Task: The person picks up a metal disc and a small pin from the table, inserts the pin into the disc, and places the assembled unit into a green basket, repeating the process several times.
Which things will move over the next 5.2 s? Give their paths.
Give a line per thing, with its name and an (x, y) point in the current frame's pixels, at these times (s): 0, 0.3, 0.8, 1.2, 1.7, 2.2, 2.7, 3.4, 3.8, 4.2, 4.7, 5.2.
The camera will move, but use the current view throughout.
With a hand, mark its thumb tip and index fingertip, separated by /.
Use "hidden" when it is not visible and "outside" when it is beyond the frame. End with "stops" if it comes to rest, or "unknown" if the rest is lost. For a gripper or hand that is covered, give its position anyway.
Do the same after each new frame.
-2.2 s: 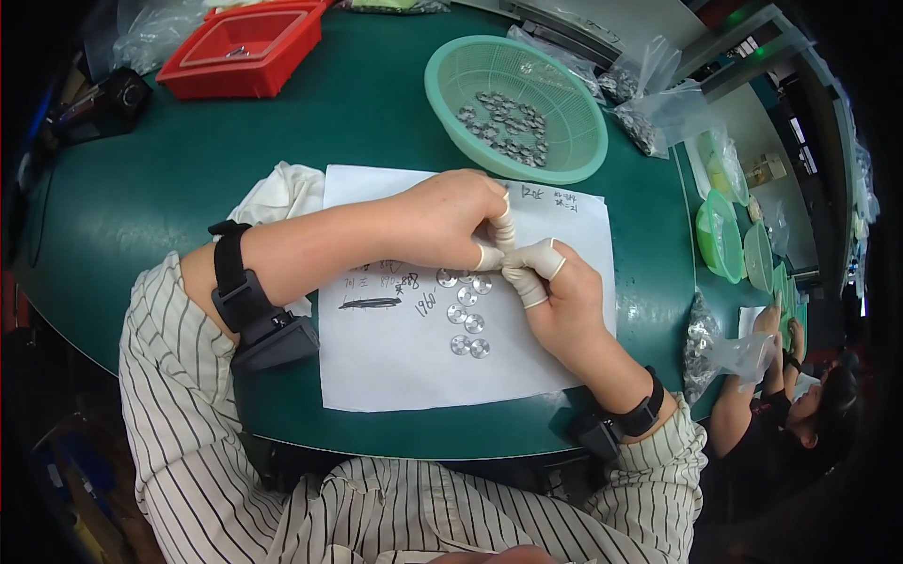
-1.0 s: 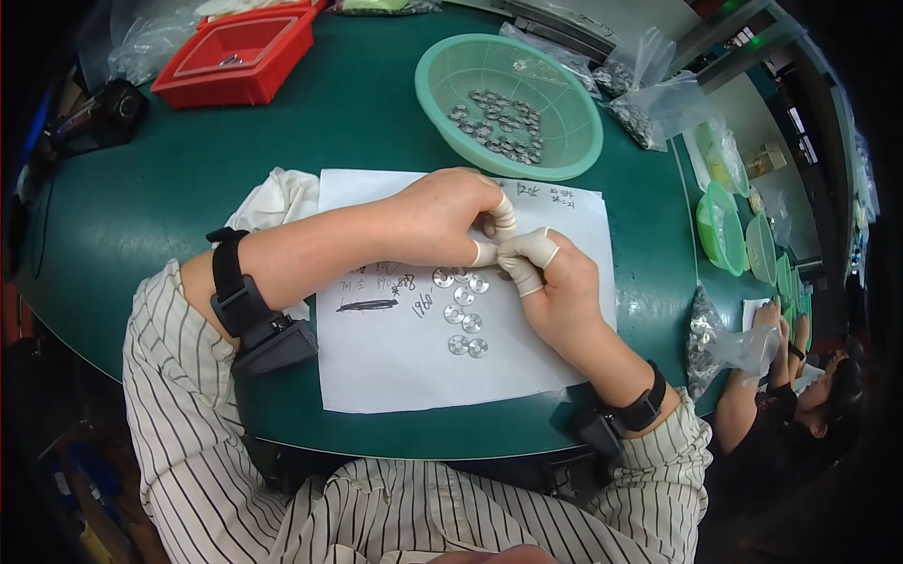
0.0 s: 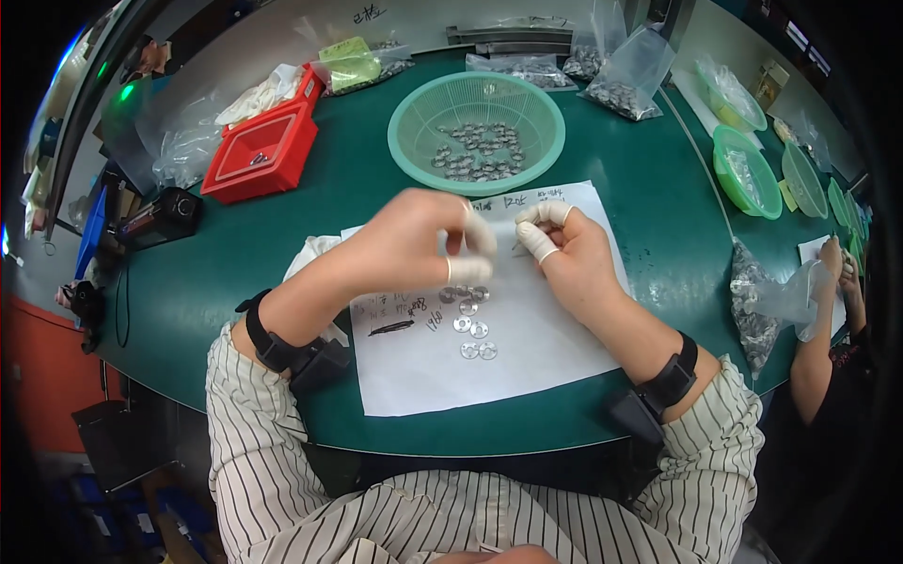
small metal pin: (518, 244) (513, 255) hidden hidden hidden hidden hidden hidden hidden (524, 253) (519, 268) hidden
silver metal disc: (480, 293) (498, 282) (500, 284) (501, 286) (503, 285) hidden hidden (504, 290) stops
left hand: (482, 278)/(478, 258) (495, 284)/(487, 268) (489, 286)/(484, 272) (487, 283)/(488, 271) (490, 281)/(489, 270) (487, 283)/(491, 269) (488, 284)/(490, 269) (489, 284)/(487, 268) (486, 282)/(487, 265) (491, 295)/(491, 278) (486, 285)/(494, 275) (489, 284)/(491, 272)
right hand: (518, 230)/(519, 226) (515, 243)/(516, 236) (512, 270)/(515, 262) (509, 277)/(509, 269) (516, 277)/(515, 268) (506, 285)/(507, 277) (503, 280)/(503, 272) (512, 273)/(511, 267) (503, 275)/(502, 271) (528, 236)/(530, 234) (522, 257)/(521, 250) (511, 283)/(509, 275)

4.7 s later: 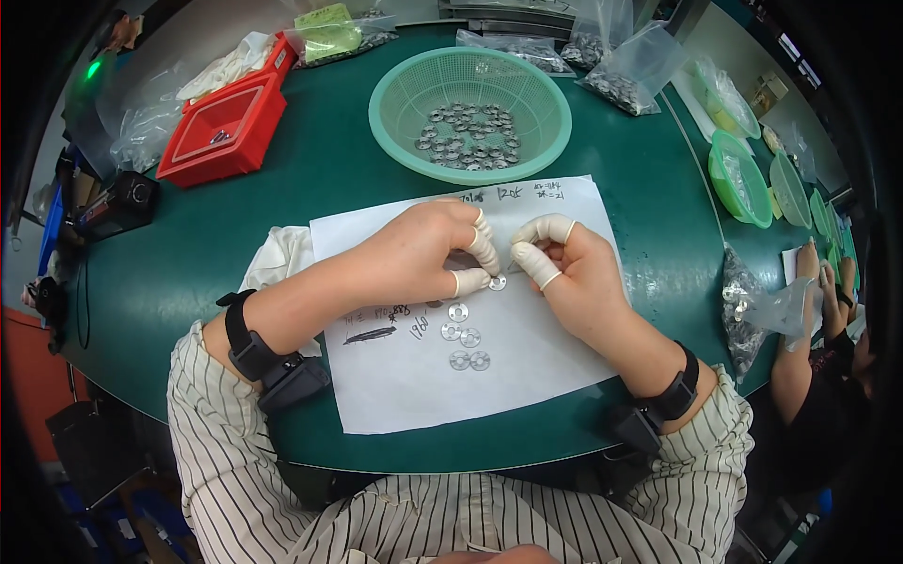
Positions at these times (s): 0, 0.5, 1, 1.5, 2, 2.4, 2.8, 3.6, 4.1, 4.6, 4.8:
small metal pin: (512, 264) hidden hidden hidden hidden hidden hidden (523, 248) (512, 243) hidden hidden
silver metal disc: hidden hidden hidden hidden hidden hidden hidden hidden (452, 288) (493, 276) (496, 277)
left hand: (477, 282)/(486, 271) (479, 280)/(483, 267) (482, 280)/(485, 269) (485, 282)/(482, 266) (482, 279)/(479, 257) (483, 281)/(478, 261) (487, 280)/(481, 260) (489, 290)/(492, 270) (460, 181)/(450, 163) (474, 271)/(479, 258) (477, 273)/(483, 262)
right hand: (516, 252)/(516, 243) (504, 280)/(503, 272) (508, 273)/(509, 267) (511, 265)/(510, 255) (505, 270)/(506, 261) (514, 274)/(514, 262) (511, 280)/(512, 269) (528, 235)/(529, 228) (519, 228)/(516, 225) (507, 260)/(506, 251) (508, 265)/(508, 255)

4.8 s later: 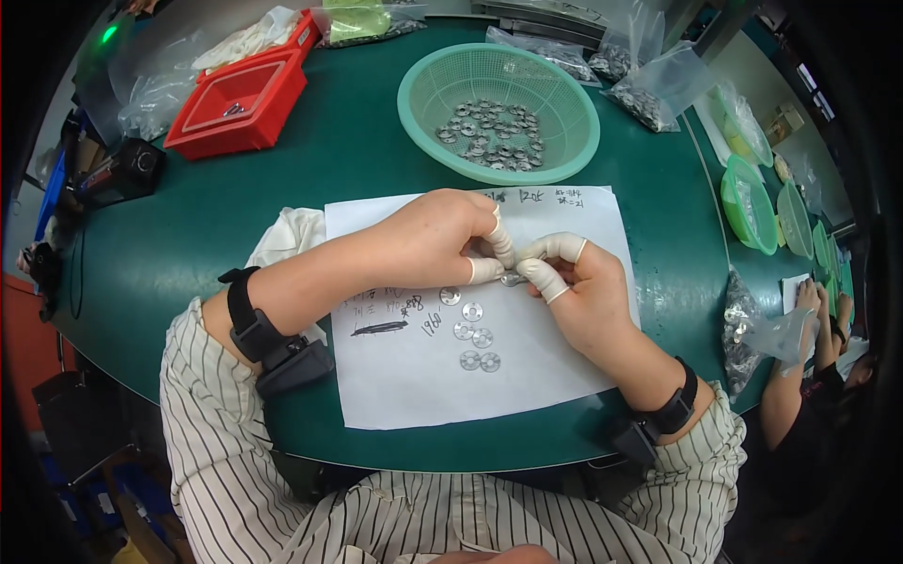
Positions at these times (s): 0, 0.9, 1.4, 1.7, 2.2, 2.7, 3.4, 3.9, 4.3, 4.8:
silver metal disc: (450, 295) (450, 295) (450, 295) (450, 295) (450, 295) (450, 295) (450, 295) (450, 295) (450, 295) (515, 273)
left hand: (491, 273)/(498, 262) (498, 282)/(502, 267) (501, 283)/(495, 264) (499, 280)/(495, 261) (503, 263)/(502, 248) (501, 261)/(504, 246) (497, 261)/(500, 248) (500, 289)/(503, 275) (482, 177)/(474, 155) (499, 278)/(502, 258)
right hand: (523, 267)/(524, 258) (538, 255)/(538, 251) (526, 259)/(525, 253) (519, 267)/(520, 260) (526, 265)/(525, 258) (524, 271)/(523, 265) (519, 266)/(520, 261) (541, 230)/(539, 227) (533, 232)/(531, 232) (528, 242)/(527, 237)

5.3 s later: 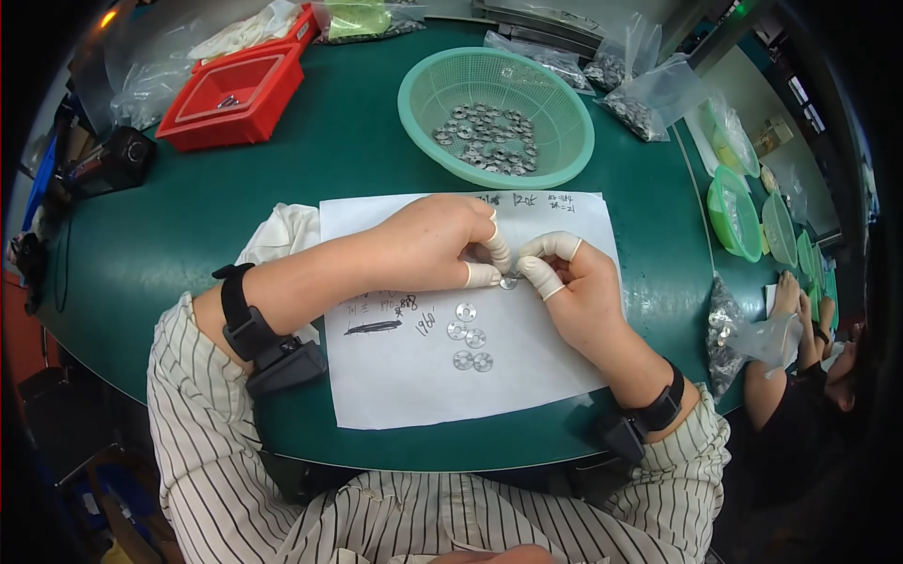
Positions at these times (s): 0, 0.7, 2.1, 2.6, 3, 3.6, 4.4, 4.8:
left hand: (490, 280)/(491, 268) (488, 281)/(497, 270) (495, 275)/(494, 255) (491, 270)/(495, 251) (478, 285)/(489, 266) (483, 273)/(490, 265) (509, 266)/(515, 254) (484, 262)/(488, 252)
right hand: (522, 264)/(525, 257) (519, 272)/(522, 262) (516, 265)/(514, 255) (503, 271)/(502, 262) (508, 237)/(504, 232) (527, 249)/(528, 236) (538, 253)/(537, 249) (511, 260)/(509, 258)

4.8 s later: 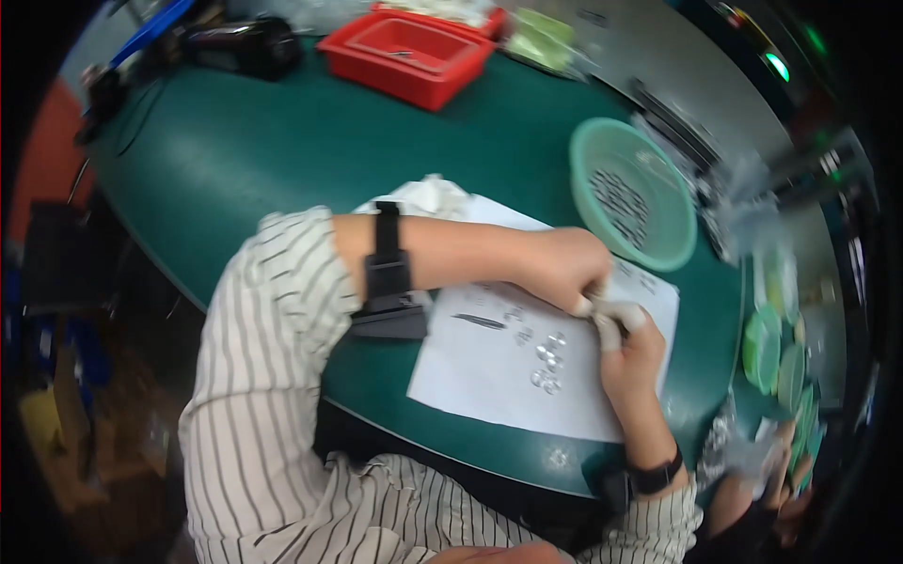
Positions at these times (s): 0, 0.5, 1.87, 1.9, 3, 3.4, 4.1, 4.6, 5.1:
silver metal disc: (556, 341) (556, 341) (556, 341) (556, 341) (556, 341) (556, 341) (593, 339) stops
left hand: (578, 310)/(583, 304) (582, 321)/(590, 315) (597, 313)/(598, 301) (598, 312)/(599, 301) (618, 304)/(622, 291) (578, 323)/(584, 303) (578, 327)/(584, 320) (581, 328)/(587, 321) (578, 334)/(581, 321)
right hand: (603, 319)/(603, 316) (612, 321)/(614, 314) (604, 321)/(605, 313) (604, 321)/(604, 314) (618, 304)/(618, 296) (616, 304)/(615, 295) (601, 332)/(605, 325) (598, 344)/(602, 341) (596, 338)/(600, 336)

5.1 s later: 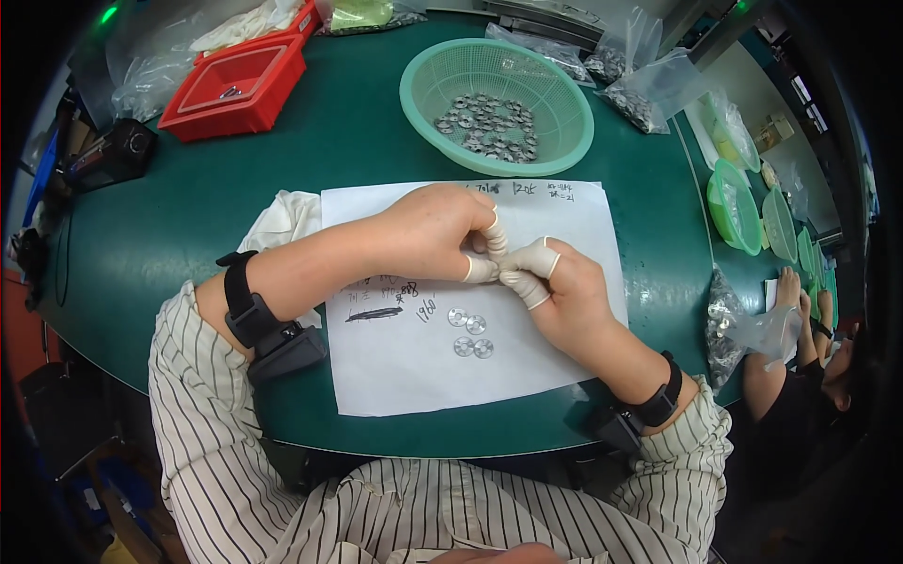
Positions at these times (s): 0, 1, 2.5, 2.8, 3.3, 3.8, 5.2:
left hand: (487, 276)/(487, 260) (491, 275)/(484, 254) (492, 278)/(497, 259) (491, 269)/(495, 256) stops
right hand: (510, 270)/(514, 267) (507, 260)/(508, 255) (537, 230)/(537, 224) (527, 233)/(525, 228) (519, 251)/(519, 242) (513, 252)/(516, 245) (514, 277)/(518, 270)

